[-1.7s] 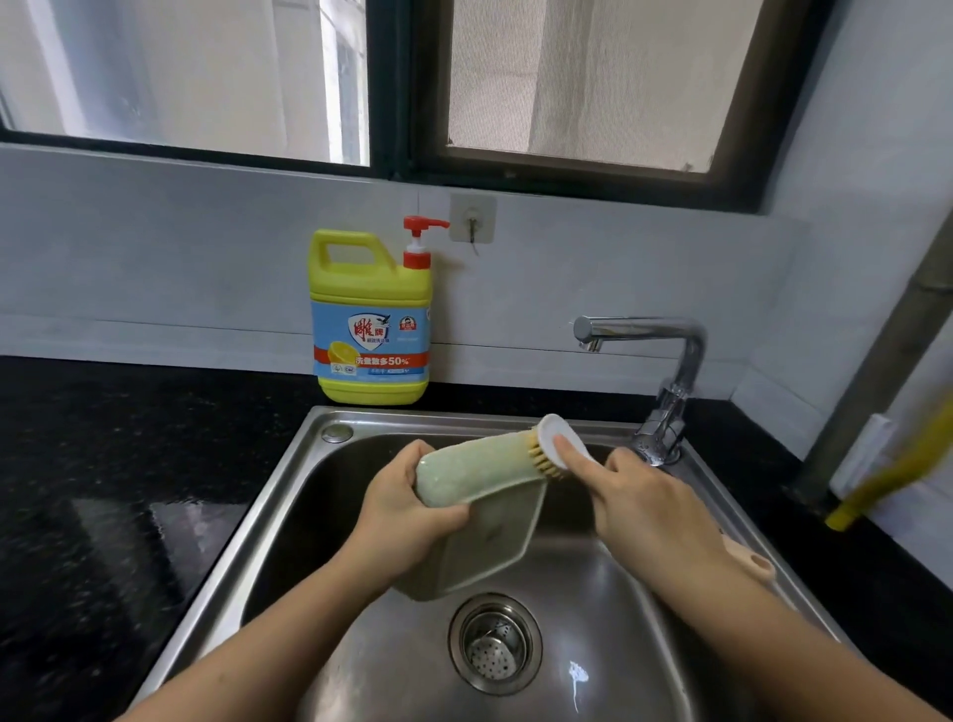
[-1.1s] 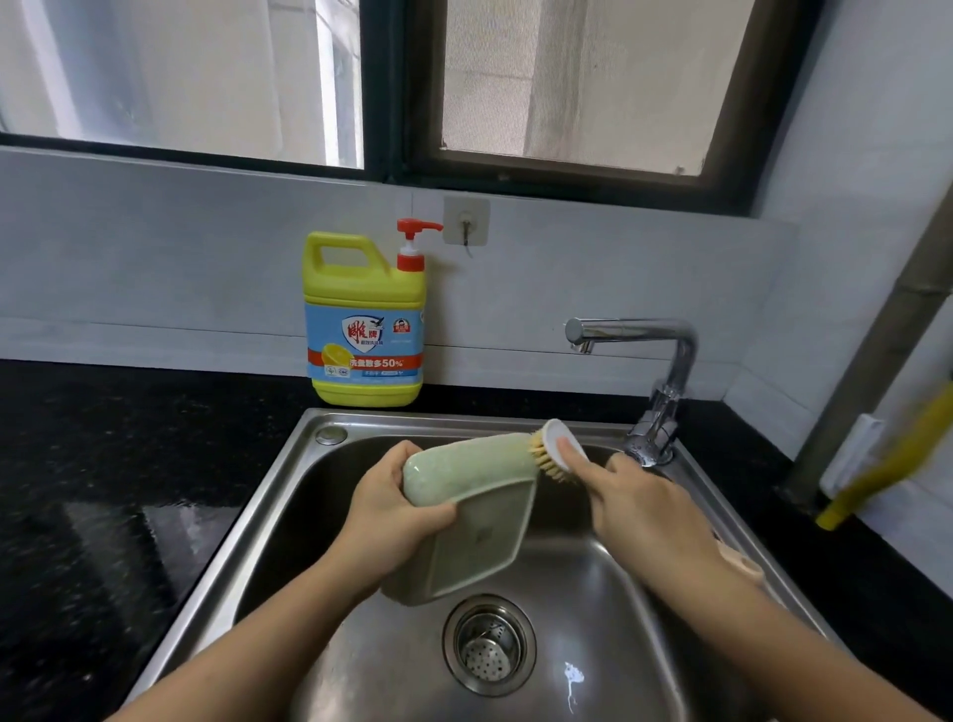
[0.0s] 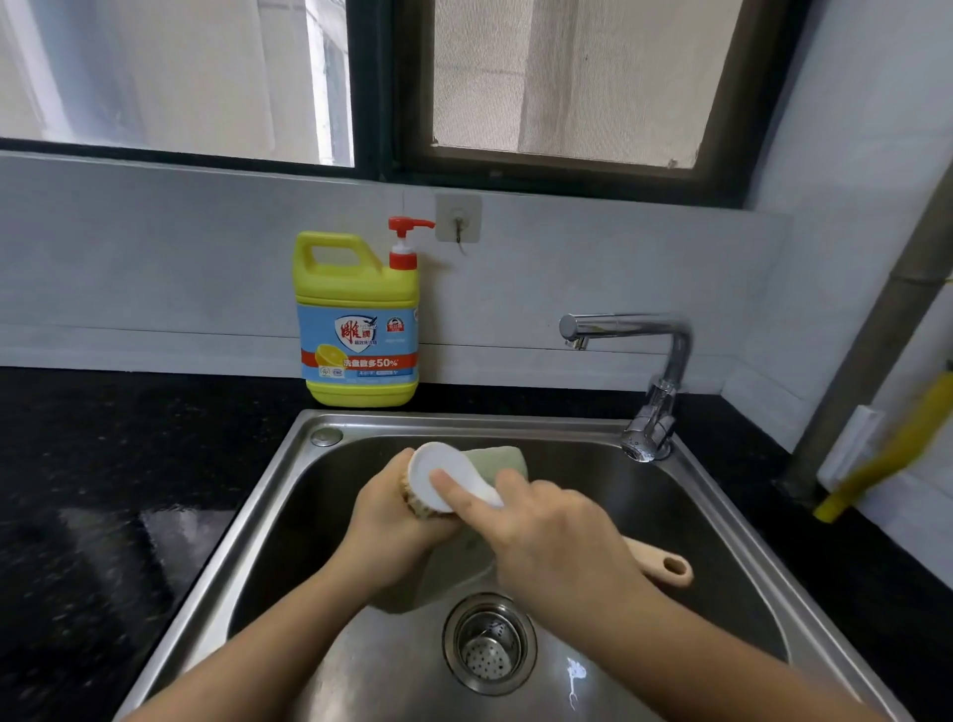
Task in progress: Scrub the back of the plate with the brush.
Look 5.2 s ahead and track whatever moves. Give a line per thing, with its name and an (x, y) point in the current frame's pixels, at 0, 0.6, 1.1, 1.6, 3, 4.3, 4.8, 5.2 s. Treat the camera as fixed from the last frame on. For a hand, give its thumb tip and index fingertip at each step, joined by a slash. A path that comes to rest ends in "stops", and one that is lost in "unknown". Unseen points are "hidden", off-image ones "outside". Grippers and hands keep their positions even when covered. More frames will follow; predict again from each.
pale green square plate: (451, 537) (455, 530) (460, 528) (465, 522) (465, 521) (447, 507) (449, 499) (438, 495)
white dish brush with wooden handle: (539, 521) (581, 497) (558, 525) (589, 512) (609, 503) (545, 556) (624, 542) (573, 564)
left hand: (476, 517)/(450, 471) (463, 519)/(440, 483) (458, 496)/(433, 466) (449, 488)/(424, 455) (431, 473)/(414, 448) (419, 463)/(402, 442) (423, 467)/(406, 437) (417, 465)/(397, 436)
right hand: (507, 524)/(451, 479) (526, 480)/(486, 420) (527, 524)/(473, 465) (552, 545)/(511, 458) (578, 513)/(532, 447) (503, 554)/(445, 505) (598, 535)/(539, 476) (546, 563)/(488, 509)

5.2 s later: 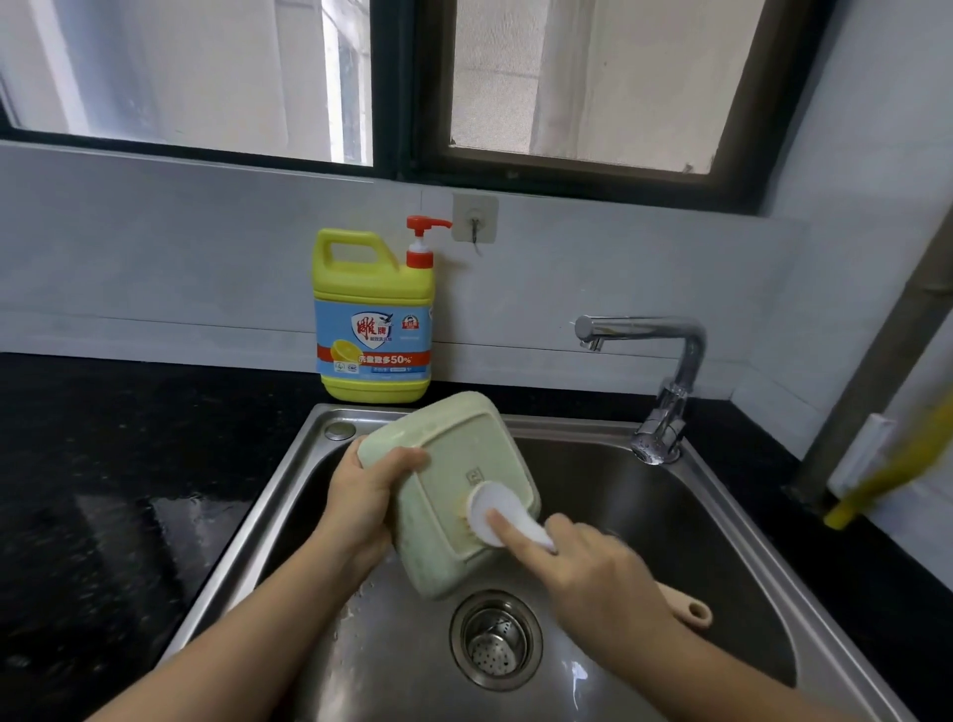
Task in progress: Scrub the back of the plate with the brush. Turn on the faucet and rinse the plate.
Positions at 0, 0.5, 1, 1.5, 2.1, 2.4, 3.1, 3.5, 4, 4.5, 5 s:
pale green square plate: (451, 490) (451, 498) (488, 496) (530, 500) (534, 485) (548, 493) (557, 500) (558, 502) (559, 498) (556, 494) (556, 485)
white dish brush with wooden handle: (584, 561) (576, 552) (612, 527) (641, 496) (688, 406) (689, 404) (684, 412) (683, 418) (686, 419) (633, 466) (656, 444)
chrome faucet handle: (652, 441) (652, 441) (652, 441) (652, 441) (656, 440) (656, 440) (656, 440) (656, 439) (659, 438) (677, 425) (677, 425)
left hand: (433, 460)/(411, 431) (431, 461)/(410, 436) (450, 455)/(434, 434) (515, 495)/(492, 458) (533, 486)/(513, 446) (549, 480)/(530, 446) (562, 477)/(539, 449) (565, 480)/(542, 448) (566, 478)/(541, 451) (565, 481)/(538, 442) (554, 486)/(534, 453)
right hand: (557, 560)/(501, 505) (548, 562)/(489, 516) (553, 488)/(554, 464) (583, 480)/(577, 450) (665, 394)/(652, 386) (669, 393)/(658, 381) (677, 414)/(674, 407) (677, 425)/(674, 414) (681, 434)/(675, 415) (604, 473)/(557, 403) (624, 416)/(594, 345)

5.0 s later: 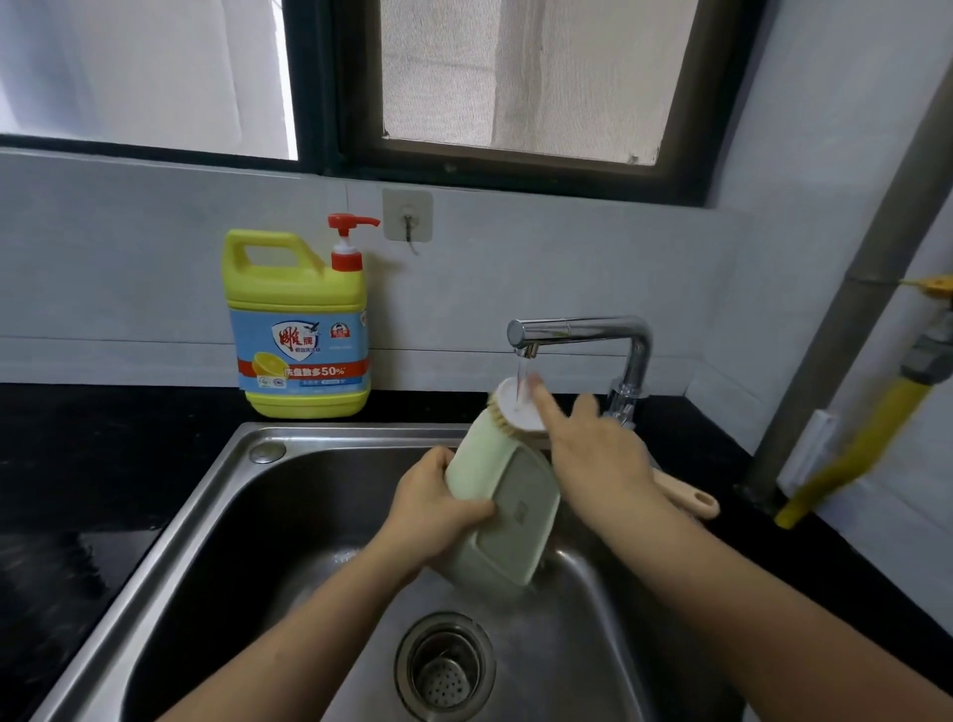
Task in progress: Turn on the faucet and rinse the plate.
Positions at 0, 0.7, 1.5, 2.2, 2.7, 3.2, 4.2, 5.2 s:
pale green square plate: (497, 503) (492, 515) (475, 484) (483, 488) (478, 482) (467, 477) (487, 504) (492, 480)
white dish brush with wooden handle: (599, 454) (577, 475) (593, 458) (578, 489) (599, 514) (573, 539) (586, 510) (598, 495)
left hand: (494, 504)/(474, 469) (496, 509)/(477, 467) (457, 498)/(440, 458) (470, 487)/(454, 452) (455, 480)/(440, 447) (449, 461)/(433, 443) (491, 505)/(480, 464) (485, 471)/(462, 441)
right hand: (566, 425)/(531, 351) (509, 475)/(456, 408) (559, 428)/(535, 389) (520, 460)/(503, 389) (552, 493)/(540, 420) (519, 570)/(486, 473) (517, 506)/(484, 451) (551, 464)/(555, 411)

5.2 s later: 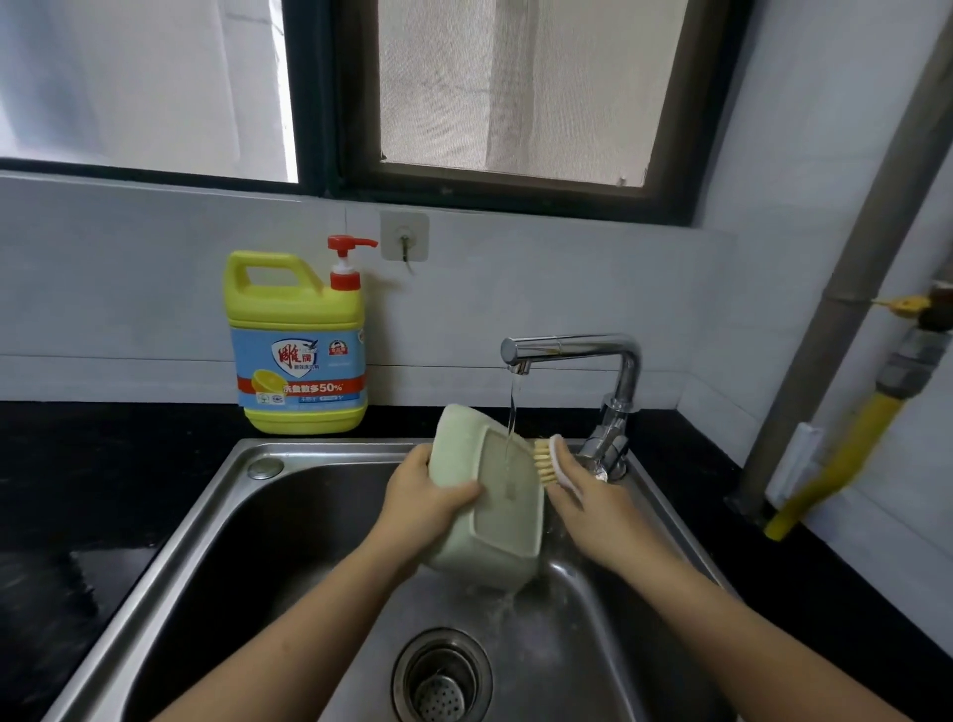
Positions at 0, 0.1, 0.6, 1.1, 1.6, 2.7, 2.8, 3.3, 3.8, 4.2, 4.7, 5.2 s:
pale green square plate: (487, 494) (479, 490) (461, 492) (473, 516) (475, 508) (450, 499) (442, 490) (451, 501) (455, 500) (436, 489) (452, 512) (462, 505)
white dish brush with wooden handle: (591, 508) (591, 513) (568, 551) (583, 524) (557, 485) (585, 480) (582, 488) (596, 506) (557, 558) (600, 552) (529, 526) (589, 531)
left hand: (480, 485)/(458, 455) (466, 477)/(449, 449) (434, 477)/(418, 448) (467, 518)/(454, 482) (480, 496)/(463, 463) (414, 488)/(412, 462) (401, 480)/(407, 453) (415, 487)/(414, 461) (431, 482)/(418, 463) (413, 474)/(396, 455) (450, 488)/(437, 462) (452, 499)/(432, 459)
right hand: (545, 478)/(549, 426) (538, 486)/(559, 435) (510, 517)/(513, 480) (533, 545)/(529, 437) (507, 460)/(467, 401) (550, 459)/(520, 398) (546, 473)/(518, 409) (552, 481)/(521, 423) (510, 564)/(458, 520) (563, 577)/(508, 516) (477, 494)/(436, 435) (558, 512)/(530, 453)

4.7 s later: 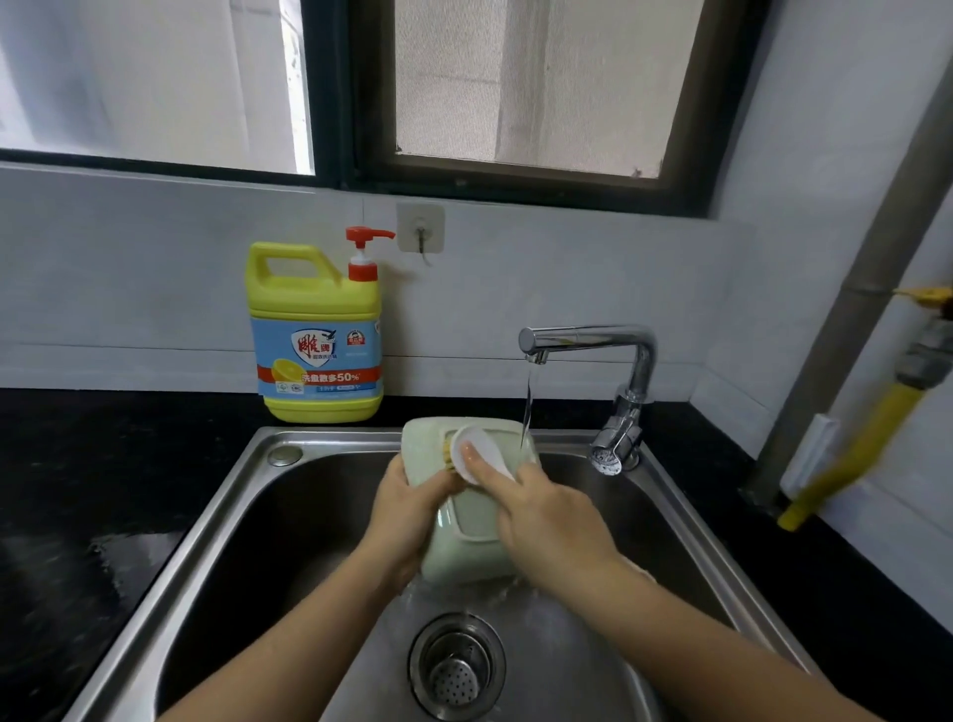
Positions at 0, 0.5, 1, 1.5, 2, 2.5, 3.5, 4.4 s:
pale green square plate: (469, 499) (479, 492) (500, 497) (478, 502) (486, 496) (498, 504) (494, 519) (482, 519)
white dish brush with wooden handle: (546, 512) (605, 518) (599, 554) (577, 551) (589, 509) (597, 530) (576, 541) (583, 539)
left hand: (467, 475)/(454, 449) (469, 485)/(450, 447) (489, 564)/(497, 513) (470, 561)/(478, 556) (432, 490)/(431, 493) (432, 485)/(442, 480) (523, 401)/(535, 442) (444, 492)/(430, 494)
right hand: (495, 480)/(456, 422) (573, 499)/(546, 442) (580, 470)/(549, 495) (541, 531)/(540, 505) (553, 482)/(548, 468) (557, 518)/(556, 499) (550, 520)/(539, 515) (555, 520)/(546, 519)

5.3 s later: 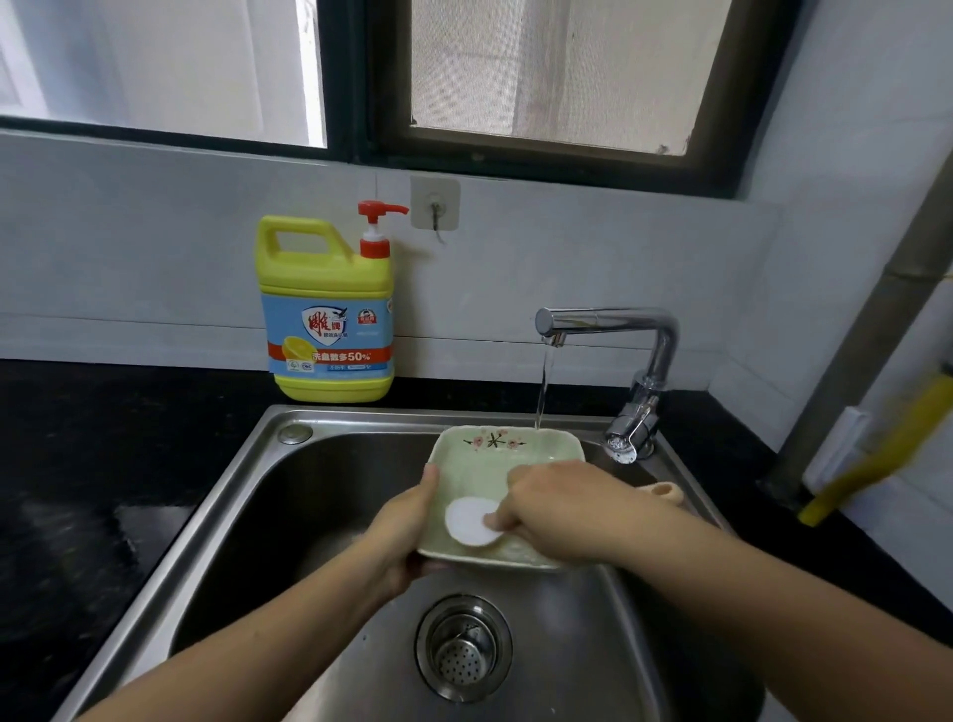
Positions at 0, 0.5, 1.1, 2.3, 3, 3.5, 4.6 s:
pale green square plate: (497, 491) (499, 501) (499, 492) (498, 511) (505, 520) (499, 516) (482, 498)
white dish brush with wooden handle: (563, 508) (560, 507) (539, 516) (609, 487) (561, 490) (583, 473) (543, 538)
left hand: (435, 464)/(462, 497) (441, 476)/(464, 500) (427, 461)/(461, 493) (440, 507)/(457, 490) (448, 547)/(459, 537) (432, 537)/(453, 514) (430, 491)/(449, 497)
right hand: (504, 512)/(479, 513) (505, 502)/(484, 492) (480, 516)/(462, 499) (568, 482)/(565, 479) (510, 476)/(506, 474) (571, 507)/(543, 490) (485, 542)/(448, 518)

